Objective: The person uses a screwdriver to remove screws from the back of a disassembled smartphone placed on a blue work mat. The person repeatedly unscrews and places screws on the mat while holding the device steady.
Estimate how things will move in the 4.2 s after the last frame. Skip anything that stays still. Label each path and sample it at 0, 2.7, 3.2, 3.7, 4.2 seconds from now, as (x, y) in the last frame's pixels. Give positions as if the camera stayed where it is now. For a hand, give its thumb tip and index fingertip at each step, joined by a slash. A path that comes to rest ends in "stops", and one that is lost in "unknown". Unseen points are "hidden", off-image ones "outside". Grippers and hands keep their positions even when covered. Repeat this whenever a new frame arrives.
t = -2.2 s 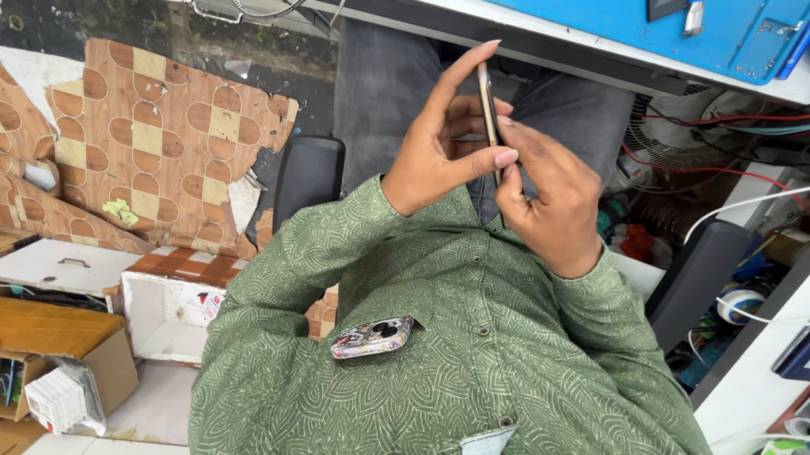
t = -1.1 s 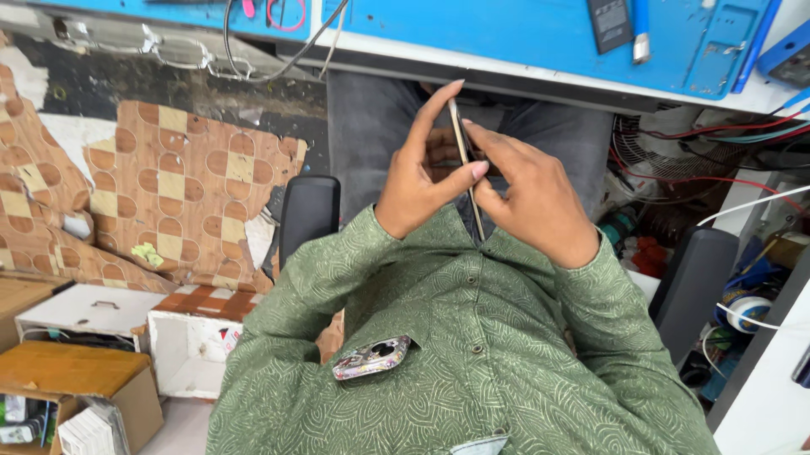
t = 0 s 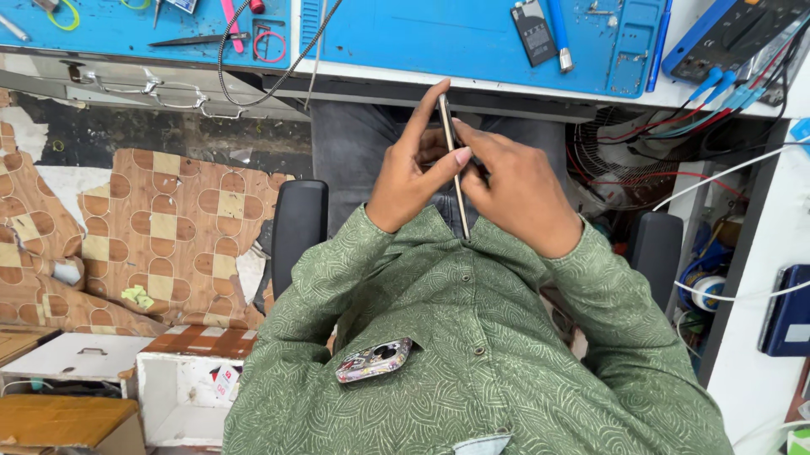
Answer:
smartphone with its back cover removed: (454, 167) (401, 72) outside outside outside
workbench tool drawer with grey front: (449, 101) (449, 101) (449, 101) (442, 92) (427, 101)
left hand: (464, 155)/(440, 81) (387, 102)/(389, 57) (435, 13)/outside outside/(467, 2) (472, 85)/(491, 68)
right hand: (467, 162)/(456, 115) (531, 17)/outside (561, 50)/(565, 11) (489, 119)/(511, 91) (490, 103)/(504, 77)

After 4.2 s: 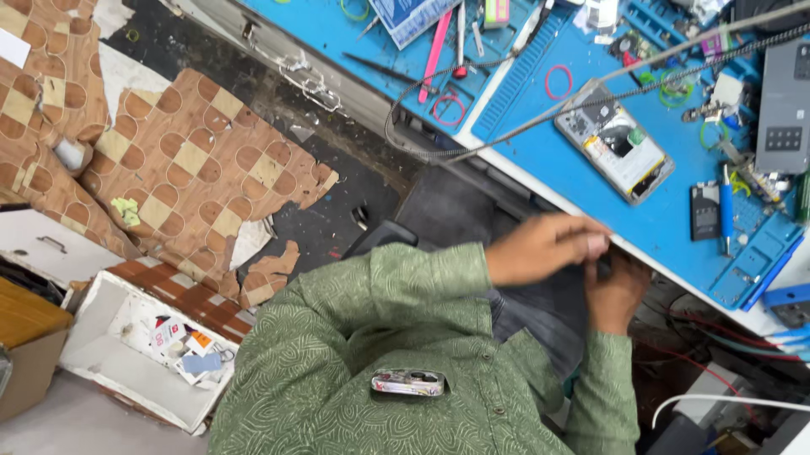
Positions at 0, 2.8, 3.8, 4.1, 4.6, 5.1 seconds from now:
smartphone with its back cover removed: (614, 142) (614, 142) (614, 142) (614, 142) (609, 158) (597, 176)
silver precision screwdriver with red cap: (461, 34) (463, 80) (658, 237) (722, 289) (752, 190) (715, 185)
workbench tool drawer with grey front: (532, 215) (481, 263) (489, 267) stops
left hand: (600, 243)/(615, 233) (465, 91)/(476, 72) (583, 369)/(601, 362) (620, 302)/(667, 248) (582, 188)/(647, 120) (576, 214)/(616, 145)
right hand: (585, 244)/(606, 231) (547, 304)/(561, 302) (561, 321)/(583, 309) (693, 272)/(709, 273) (699, 182)/(804, 190) (678, 172)/(745, 168)

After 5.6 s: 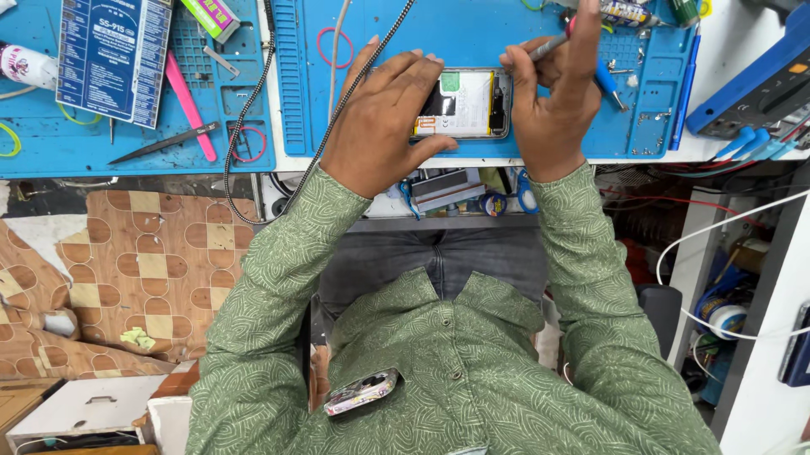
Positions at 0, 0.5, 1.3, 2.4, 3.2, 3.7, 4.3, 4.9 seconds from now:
silver precision screwdriver with red cap: (545, 48) (546, 43) (533, 31) (558, 36) (585, 36) (552, 52) (531, 51) (525, 48)
left hand: (452, 150)/(435, 59) (453, 146)/(438, 62) (454, 143)/(450, 69) (478, 125)/(468, 93) (518, 64)/(507, 57) (478, 38)/(478, 36) (467, 32)/(478, 18) (494, 133)/(489, 87)
right hand: (518, 46)/(590, 6) (539, 38)/outside (549, 24)/outside (525, 51)/outside (556, 47)/(654, 8) (526, 63)/(597, 19) (512, 54)/(551, 15) (538, 43)/(551, 1)

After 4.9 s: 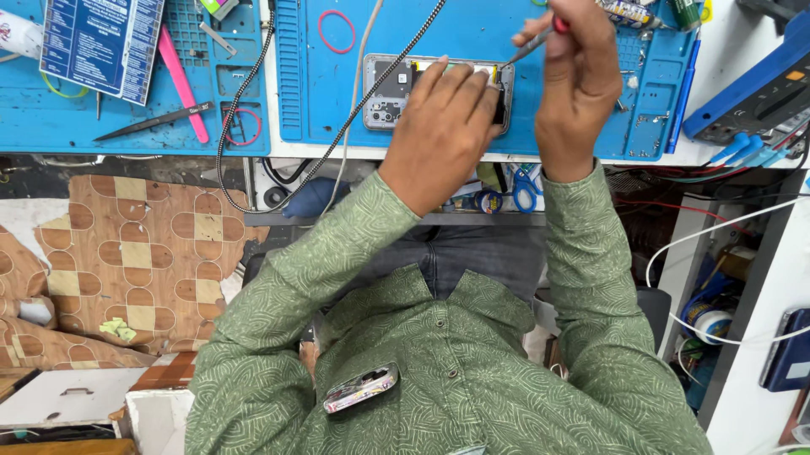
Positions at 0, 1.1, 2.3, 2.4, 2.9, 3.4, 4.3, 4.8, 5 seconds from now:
silver precision screwdriver with red cap: (533, 44) (537, 23) (555, 47) (558, 44) (562, 48) (589, 41) (545, 68) (552, 70) (543, 75)
left hand: (495, 131)/(492, 84) (504, 150)/(498, 81) (482, 75)/(496, 60) (480, 75)/(494, 60) (500, 84)/(496, 64) (513, 68)/(507, 59) (470, 47)/(470, 40) (473, 43)/(476, 21) (472, 40)/(478, 11)
right hand: (546, 40)/outside (522, 28)/outside (519, 56)/(619, 6) (519, 61)/(616, 7) (531, 58)/(626, 5) (551, 48)/(664, 8) (518, 69)/(573, 36) (516, 63)/(590, 39) (517, 74)/(569, 50)

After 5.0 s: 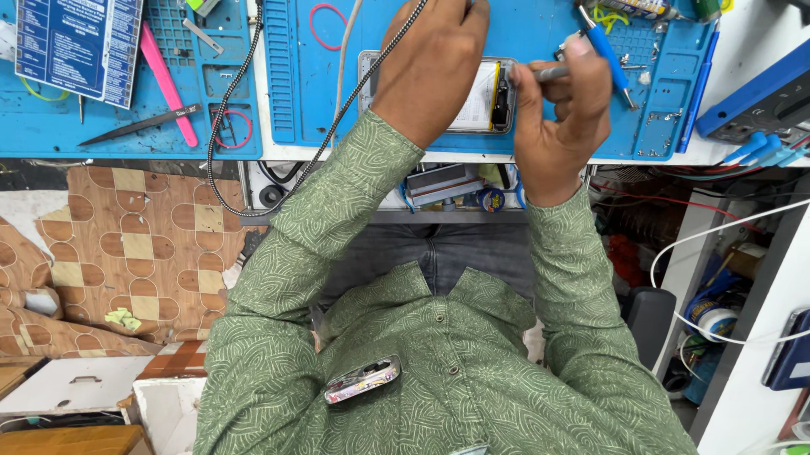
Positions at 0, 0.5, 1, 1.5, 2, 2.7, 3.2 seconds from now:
silver precision screwdriver with red cap: (548, 75) (551, 61) (550, 65) (555, 64) (571, 63) (589, 64) (559, 86)
left hand: (473, 35)/(480, 4) (447, 71)/(469, 33) (504, 146)/(497, 94) (509, 144)/(500, 86) (486, 84)/(485, 61) (510, 89)/(502, 82) (478, 49)/(482, 31)
right hand: (520, 72)/(576, 50) (560, 64)/(582, 18) (562, 64)/(592, 17) (529, 64)/(603, 16) (534, 73)/(630, 25) (557, 75)/(667, 38) (532, 92)/(604, 63)

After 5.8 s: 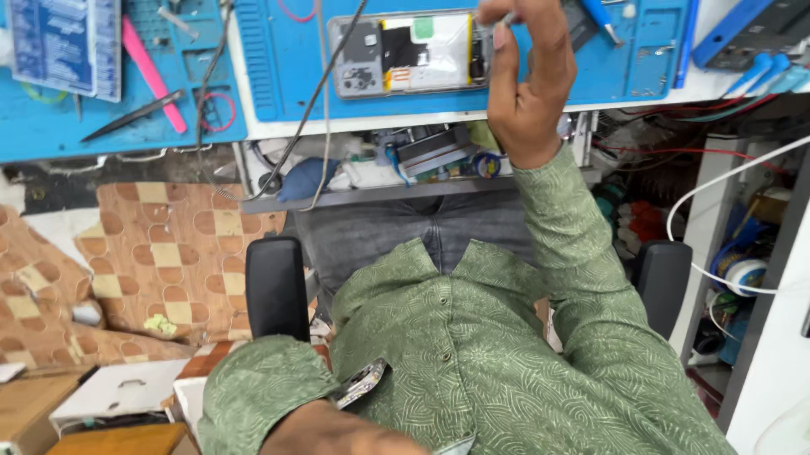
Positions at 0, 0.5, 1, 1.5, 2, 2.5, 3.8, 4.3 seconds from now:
silver precision screwdriver with red cap: (506, 18) (521, 13) (517, 6) outside outside outside (518, 41) (523, 22)
right hand: (497, 31)/(514, 4) (507, 19)/outside (502, 20)/outside (496, 12)/outside (505, 21)/outside (528, 16)/outside (507, 48)/(541, 4) (540, 20)/outside

